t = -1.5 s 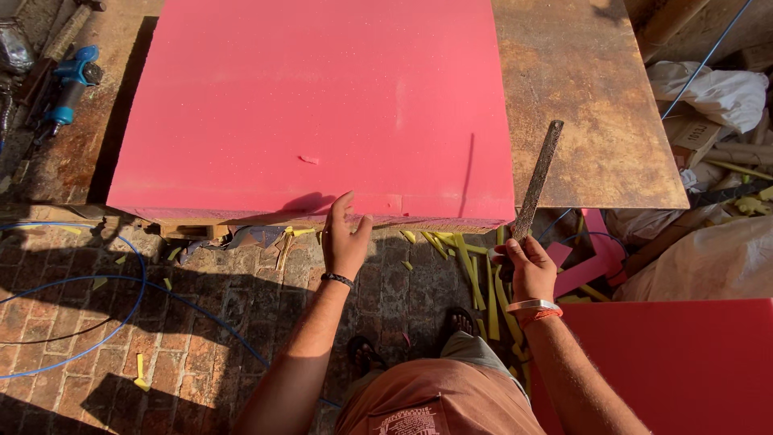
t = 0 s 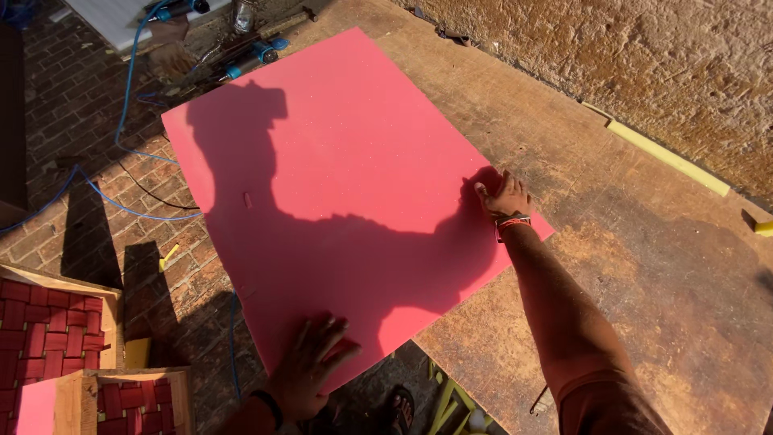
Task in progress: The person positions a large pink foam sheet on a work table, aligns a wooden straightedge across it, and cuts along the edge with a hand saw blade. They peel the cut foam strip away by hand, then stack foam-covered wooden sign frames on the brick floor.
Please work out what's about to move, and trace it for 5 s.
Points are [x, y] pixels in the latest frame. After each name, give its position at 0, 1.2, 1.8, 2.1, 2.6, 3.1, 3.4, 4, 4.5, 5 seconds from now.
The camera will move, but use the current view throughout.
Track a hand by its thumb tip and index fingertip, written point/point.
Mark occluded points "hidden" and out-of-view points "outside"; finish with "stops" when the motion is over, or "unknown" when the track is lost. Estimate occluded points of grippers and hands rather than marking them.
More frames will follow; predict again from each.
large pink foam-topped panel: [344, 211] [334, 249] [359, 203] [389, 194] [425, 187] [398, 155] stops
left hand: [331, 393]/[361, 341] [285, 394]/[306, 364] [268, 345]/[295, 324] [249, 219]/[278, 199] [349, 288]/[371, 253] [319, 198]/[320, 177] [488, 258]/[494, 228] [482, 271]/[487, 239] [411, 249]/[406, 210] [272, 206]/[264, 168]
right hand: [473, 183]/[512, 168] [518, 327]/[522, 331] [521, 278]/[530, 282] [460, 299]/[475, 315] [408, 343]/[412, 339] [494, 380]/[499, 373] [510, 274]/[525, 260] [496, 263]/[512, 240] [445, 236]/[475, 210] [286, 226]/[290, 175]

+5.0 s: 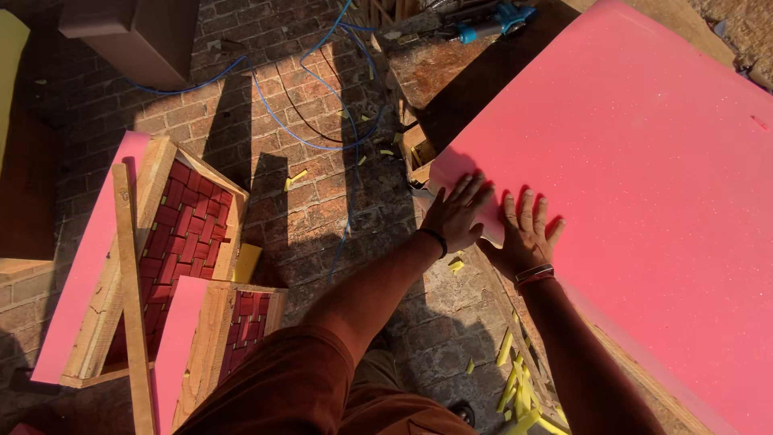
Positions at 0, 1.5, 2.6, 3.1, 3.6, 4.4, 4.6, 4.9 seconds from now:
long wooden straightedge: [132, 302] [132, 302] [17, 341] outside outside stops
long wooden frame with pink foam: [145, 256] [145, 256] [145, 256] [145, 256] [145, 256] [160, 223] [139, 226] [69, 237]
left hand: [480, 227]/[490, 182] [144, 260]/[137, 264] [168, 321]/[176, 332] outside [169, 422]/[175, 424] [122, 312]/[153, 326] [101, 318]/[114, 319] [36, 328]/[45, 327]
right hand: [480, 250]/[511, 198] [165, 194]/[167, 193] outside outside outside [132, 217]/[153, 218] [119, 213]/[133, 217] [64, 218]/[78, 219]

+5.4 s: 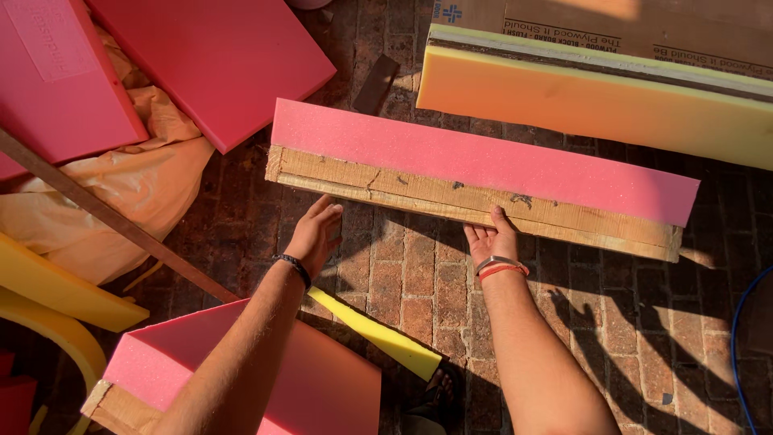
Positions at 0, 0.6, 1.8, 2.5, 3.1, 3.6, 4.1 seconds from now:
long wooden frame with pink foam: [481, 181] [477, 162] stops
short wooden frame with pink foam: [230, 387] [230, 387] [287, 352] [366, 220] [362, 223] [348, 229] [348, 229]
left hand: [337, 208]/[329, 197] [316, 296]/[319, 286] [158, 298]/[152, 317] [310, 284]/[296, 238] [294, 297]/[291, 243] [361, 345]/[352, 302] outside/[416, 427]
right hand: [499, 204]/[492, 204] [442, 266]/[440, 264] [434, 337]/[430, 331] [396, 287]/[418, 247] [386, 292]/[415, 250] [516, 391]/[511, 377] outside

